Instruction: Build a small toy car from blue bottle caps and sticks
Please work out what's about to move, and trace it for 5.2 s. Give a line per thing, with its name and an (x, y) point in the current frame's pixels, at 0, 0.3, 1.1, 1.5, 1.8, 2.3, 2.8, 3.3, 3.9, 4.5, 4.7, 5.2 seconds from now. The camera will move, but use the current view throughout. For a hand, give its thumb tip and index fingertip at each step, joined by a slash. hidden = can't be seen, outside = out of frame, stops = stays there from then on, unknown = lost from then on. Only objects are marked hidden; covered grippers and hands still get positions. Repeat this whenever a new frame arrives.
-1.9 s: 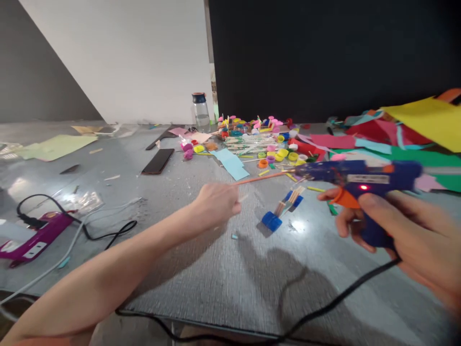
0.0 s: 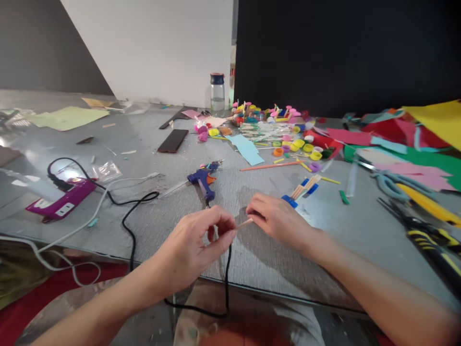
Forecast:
short wooden stick with light blue tip: (243, 224) (242, 226) (241, 230) (242, 229) (248, 223) (258, 215) (263, 206) (276, 191) (279, 193) (282, 192) (283, 189) (294, 201)
small light blue straw piece: (252, 219) (253, 223) (253, 228) (254, 227) (260, 222) (270, 214) (275, 206) (288, 192) (289, 193) (295, 191) (295, 189) (309, 204)
left hand: (232, 233)/(233, 236) (230, 233)/(231, 237) (229, 234)/(233, 236) (229, 233)/(233, 237) (236, 226)/(239, 231) (246, 218)/(250, 223) (252, 208)/(256, 215) (270, 191)/(268, 198) (270, 193)/(274, 199) (273, 191)/(276, 195) (273, 189)/(276, 194) (287, 197)/(288, 204)
right hand: (250, 215)/(250, 219) (256, 222)/(256, 226) (256, 228)/(256, 234) (258, 226)/(258, 233) (263, 222)/(264, 229) (270, 213)/(271, 217) (277, 206)/(277, 211) (290, 193)/(285, 194) (294, 192)/(286, 198) (300, 193)/(294, 199) (301, 191)/(292, 195) (315, 203)/(306, 202)

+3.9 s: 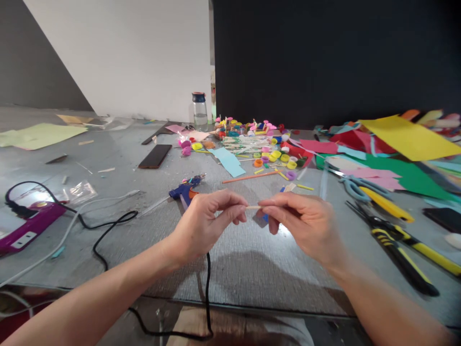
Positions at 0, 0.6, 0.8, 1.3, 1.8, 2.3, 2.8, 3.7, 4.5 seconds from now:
short wooden stick with light blue tip: (251, 208) (253, 207) (254, 204) (261, 215) (261, 215) (257, 197) (256, 195) (171, 201) (168, 216)
small light blue straw piece: (260, 208) (264, 206) (264, 203) (274, 217) (273, 218) (273, 198) (271, 207) (182, 215) (173, 232)
left hand: (243, 208)/(248, 214) (245, 206)/(249, 210) (246, 204)/(249, 209) (256, 212)/(258, 219) (258, 213)/(261, 220) (264, 210)/(268, 193) (262, 192)/(263, 199) (185, 201)/(189, 205) (172, 218)/(170, 192)
right hand: (264, 206)/(258, 212) (268, 207)/(263, 213) (269, 205)/(262, 209) (279, 216)/(272, 216) (274, 223)/(267, 215) (277, 199)/(271, 199) (274, 210)/(274, 210) (223, 205)/(225, 217) (184, 204)/(192, 208)

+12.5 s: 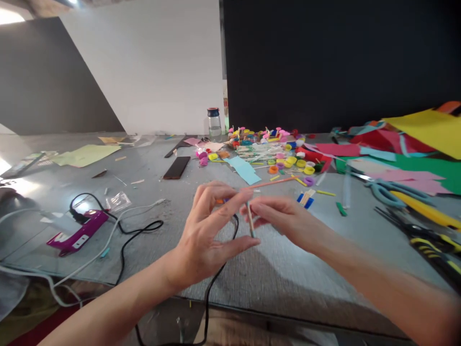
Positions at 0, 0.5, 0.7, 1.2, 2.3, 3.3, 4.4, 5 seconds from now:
short wooden stick with light blue tip: (251, 219) (307, 219) (317, 212) (323, 197) (309, 205) (309, 209) stops
small light blue straw piece: (253, 235) (310, 232) hidden hidden hidden hidden hidden hidden
left hand: (259, 241)/(257, 193) (316, 245)/(322, 195) (326, 261)/(329, 186) (291, 207)/(293, 198) (293, 198)/(294, 204) (297, 204)/(296, 205) (307, 215)/(310, 216) (307, 216)/(310, 216)
right hand: (248, 205)/(243, 217) (308, 225)/(304, 235) (320, 220)/(319, 229) (329, 202)/(329, 209) (322, 210)/(320, 211) (323, 213)/(322, 215) stops

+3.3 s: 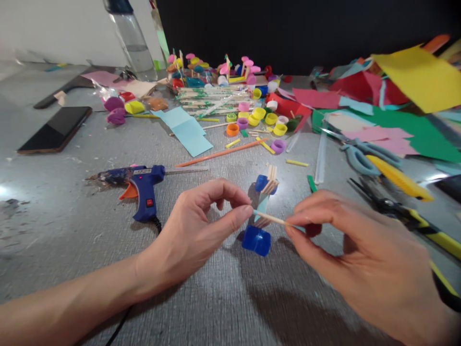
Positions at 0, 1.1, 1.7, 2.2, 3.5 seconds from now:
left hand: (252, 208)/(250, 209) (267, 223)/(272, 225) (267, 224)/(271, 225) (258, 217)/(259, 211) (256, 233)/(250, 196)
right hand: (293, 225)/(292, 233) (292, 224)/(289, 235) (288, 225)/(289, 237) (293, 225)/(293, 235) (299, 232)/(301, 231)

